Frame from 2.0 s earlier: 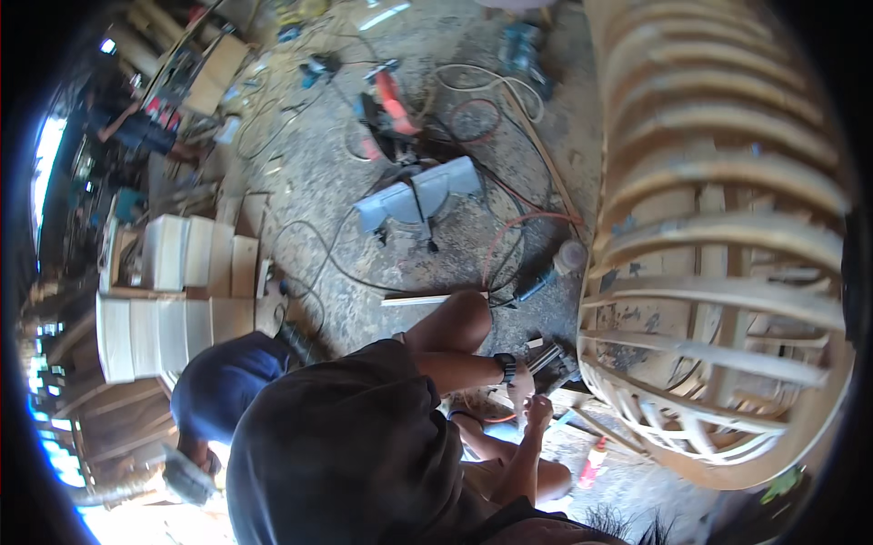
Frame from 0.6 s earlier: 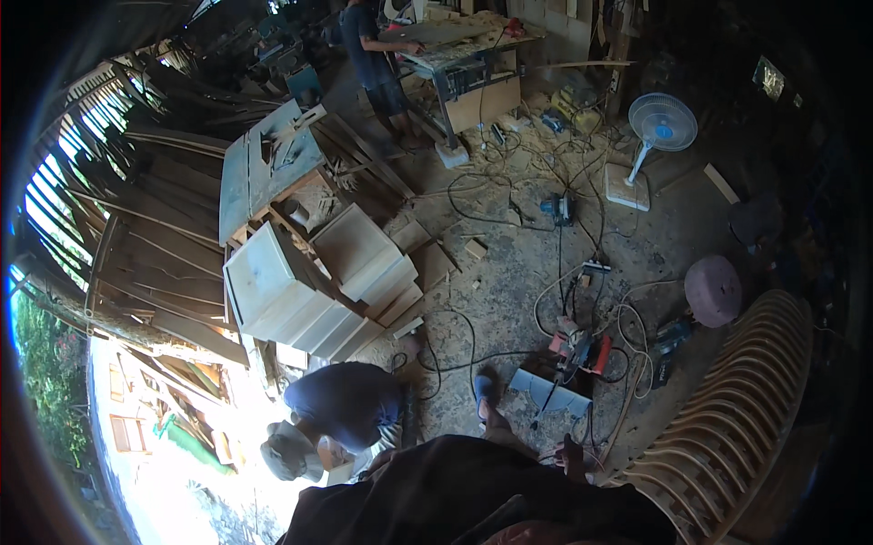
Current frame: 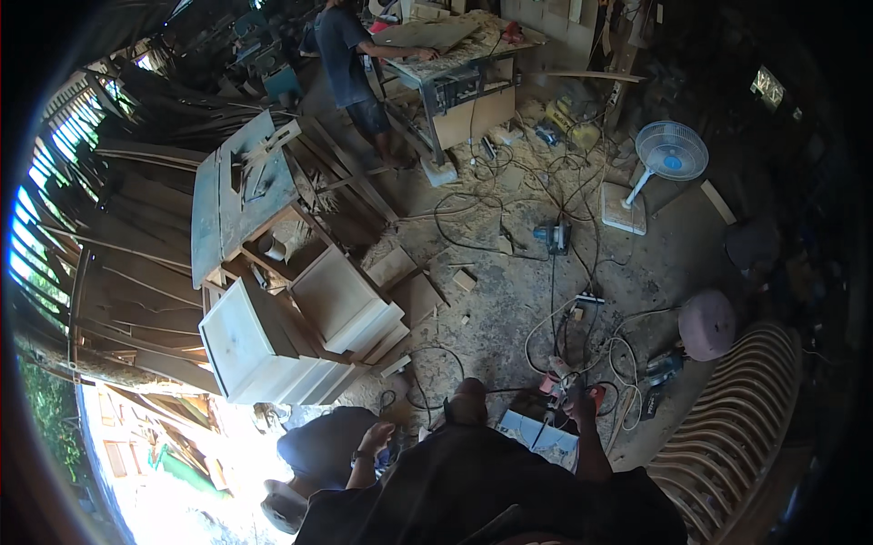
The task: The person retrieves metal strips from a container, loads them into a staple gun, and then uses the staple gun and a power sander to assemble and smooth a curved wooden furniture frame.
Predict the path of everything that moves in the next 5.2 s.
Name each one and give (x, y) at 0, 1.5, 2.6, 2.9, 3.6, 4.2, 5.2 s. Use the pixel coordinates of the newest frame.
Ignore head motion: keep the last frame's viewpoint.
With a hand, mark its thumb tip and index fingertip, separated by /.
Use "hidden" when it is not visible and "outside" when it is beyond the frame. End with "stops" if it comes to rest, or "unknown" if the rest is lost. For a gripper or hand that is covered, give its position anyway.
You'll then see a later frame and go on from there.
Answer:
left hand: (393, 423)/(395, 425) (545, 233)/(540, 236) (686, 204)/(686, 206) (694, 199)/(692, 200) (776, 236)/(775, 239) (774, 260)/(773, 261) (806, 325)/(806, 322)
right hand: (579, 388)/(568, 401) (655, 346)/(649, 349) (731, 313)/(729, 319) (774, 295)/(773, 297) (766, 326)/(762, 334) (789, 353)/(784, 352) (794, 425)/(791, 422)

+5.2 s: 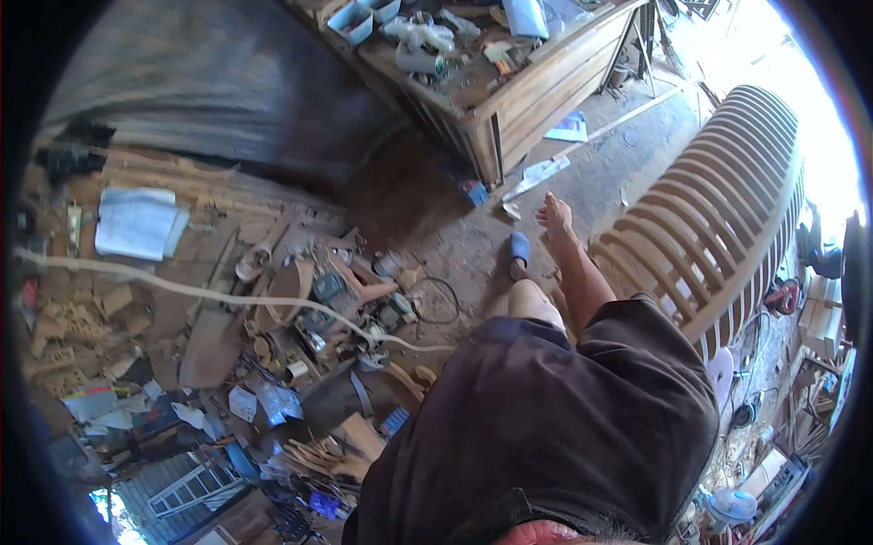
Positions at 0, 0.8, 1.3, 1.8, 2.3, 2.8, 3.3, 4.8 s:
large wooden cabinet door with tape label: (559, 78) (559, 78) (559, 78) (559, 78) (539, 88) (552, 77) (560, 66) (595, 93)
left hand: (423, 400)/(423, 404) (399, 262)/(401, 265) (445, 78)/(445, 80) (511, 103)/(518, 89) (504, 102)/(512, 89) (505, 105)/(511, 91) (508, 106)/(511, 91) (511, 110)/(505, 77)
right hand: (548, 190)/(544, 200) (526, 111)/(534, 129) (540, 167)/(545, 178) (525, 171)/(527, 179) (503, 105)/(525, 98) (497, 103)/(525, 98) (505, 110)/(532, 105) (545, 145)/(557, 137)

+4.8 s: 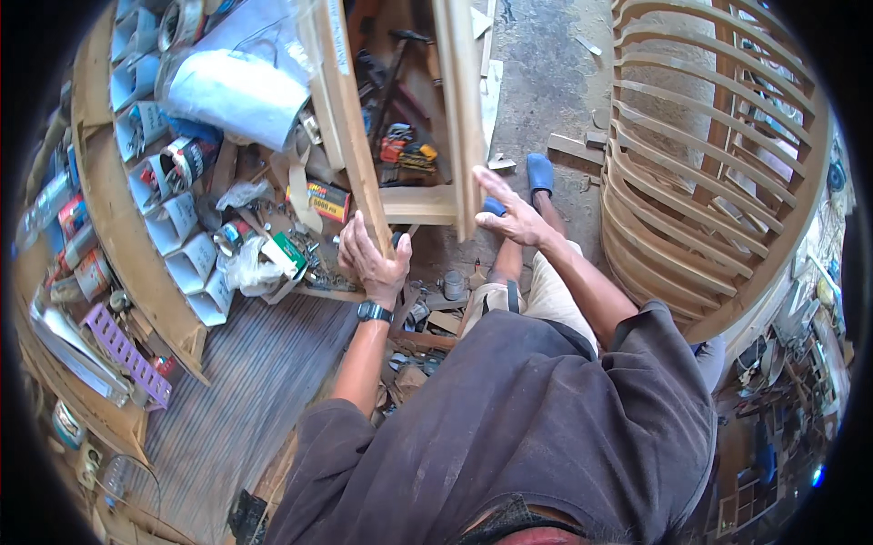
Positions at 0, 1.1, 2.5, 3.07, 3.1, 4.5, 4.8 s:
large wooden cabinet door with tape label: (461, 89) (339, 81) (337, 91) stops
narrow wooden cabinet door: (382, 128) (382, 128) (445, 64) (457, 81) (456, 82) (470, 78) (470, 78)
left hand: (409, 236)/(357, 214) (407, 256)/(337, 244) (403, 267)/(331, 275) (394, 271)/(332, 274) (395, 272)/(332, 273) (401, 268)/(329, 274) (402, 268)/(331, 266)
right hand: (481, 217)/(481, 171) (413, 115)/(427, 109) (444, 103)/(443, 88) (466, 103)/(466, 88) (467, 103)/(467, 88) (461, 123)/(476, 124) (459, 129)/(463, 135)

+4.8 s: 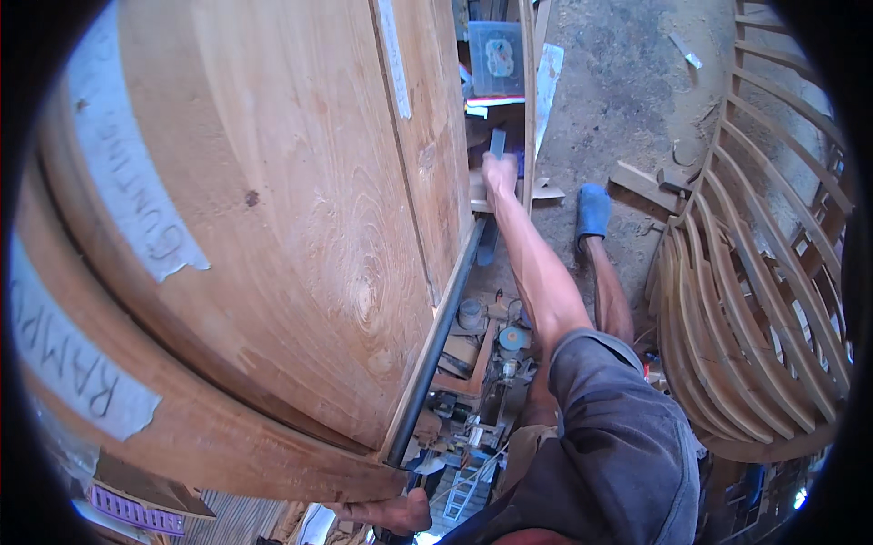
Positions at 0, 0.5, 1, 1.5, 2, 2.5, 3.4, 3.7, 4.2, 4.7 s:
narrow wooden cabinet door: (528, 95) (528, 95) (528, 95) (515, 70) (473, 57) (456, 22) (476, 17) stops
metal staple strip: (496, 143) (516, 111) (537, 78) (535, 4) (500, 7) (480, 38) (725, 255) (813, 335) (690, 418) (621, 428)
right hand: (486, 155)/(491, 162) (557, 86)/(556, 89) (535, 73)/(536, 85) (535, 4)/(542, 16) (493, 12)/(506, 24) (473, 51)/(479, 51) (723, 269)/(723, 266) (803, 357)/(799, 340) (678, 429)/(670, 419) (619, 437)/(607, 427)

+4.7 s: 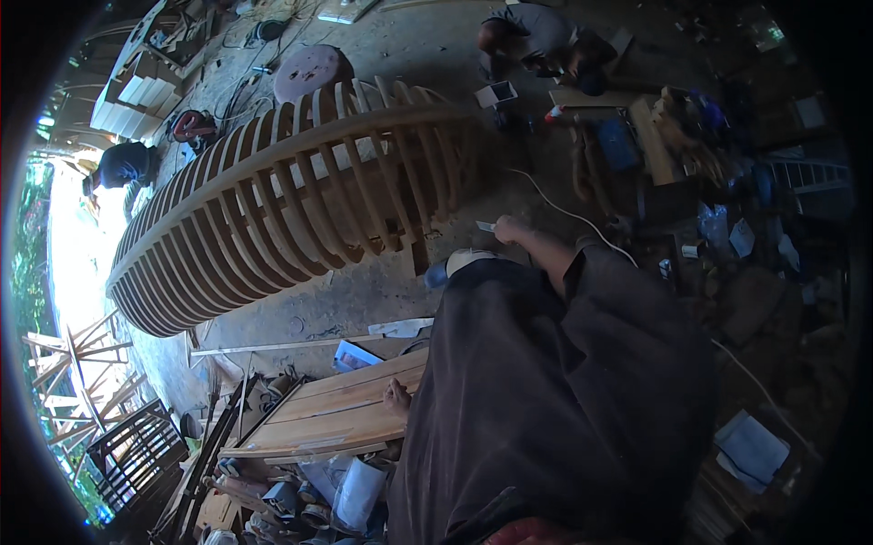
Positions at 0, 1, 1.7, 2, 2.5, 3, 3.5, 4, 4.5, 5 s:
metal staple strip: (487, 226) (559, 234) (618, 237) (628, 220) (644, 189) (623, 197) (632, 121) (619, 121) (530, 21) outside
left hand: (391, 378)/(402, 384) (403, 307)/(402, 304) (460, 195)/(453, 202) (474, 162)/(469, 174) (474, 112)/(466, 121) (481, 114)/(472, 123) (504, 62)/(494, 66) (455, 113)/(455, 125) outside outside
right hand: (490, 225)/(499, 230) (564, 239)/(568, 245) (611, 250)/(612, 251) (597, 268)/(598, 264) (635, 190)/(633, 196) (616, 201)/(618, 208) (634, 124)/(633, 134) (622, 121)/(623, 133) (535, 24)/(539, 30) outside

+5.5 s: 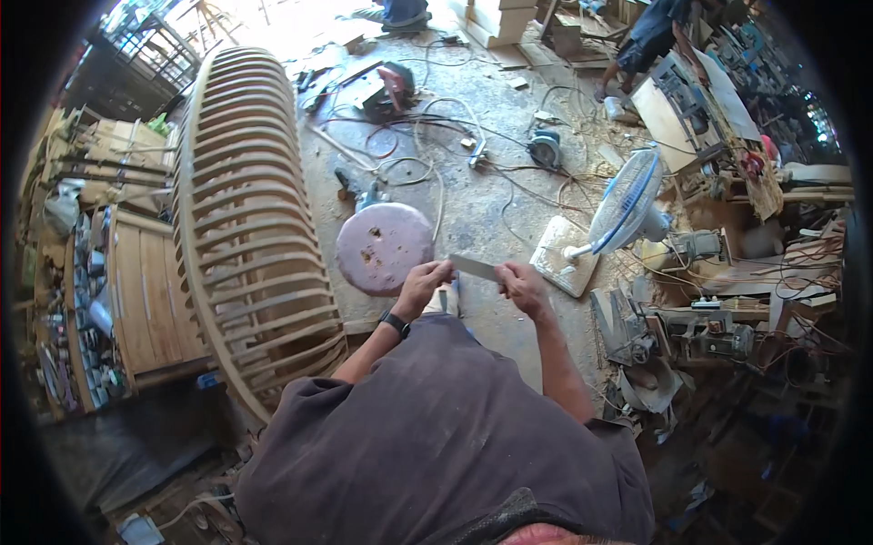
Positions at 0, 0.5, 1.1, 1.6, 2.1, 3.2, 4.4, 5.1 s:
metal staple strip: (475, 268) (522, 148) (504, 63) (524, 37) outside outside (362, 18) (290, 34)
left hand: (450, 265)/(456, 273) (509, 130)/(512, 136) (495, 59)/(497, 62) (520, 47)/(519, 45) outside outside (362, 17)/(363, 17) (288, 30)/(300, 33)
right hand: (501, 269)/(500, 283) (532, 165)/(530, 173) (517, 68)/(516, 74) (528, 39)/(530, 46) outside/(536, 1) outside outside outside

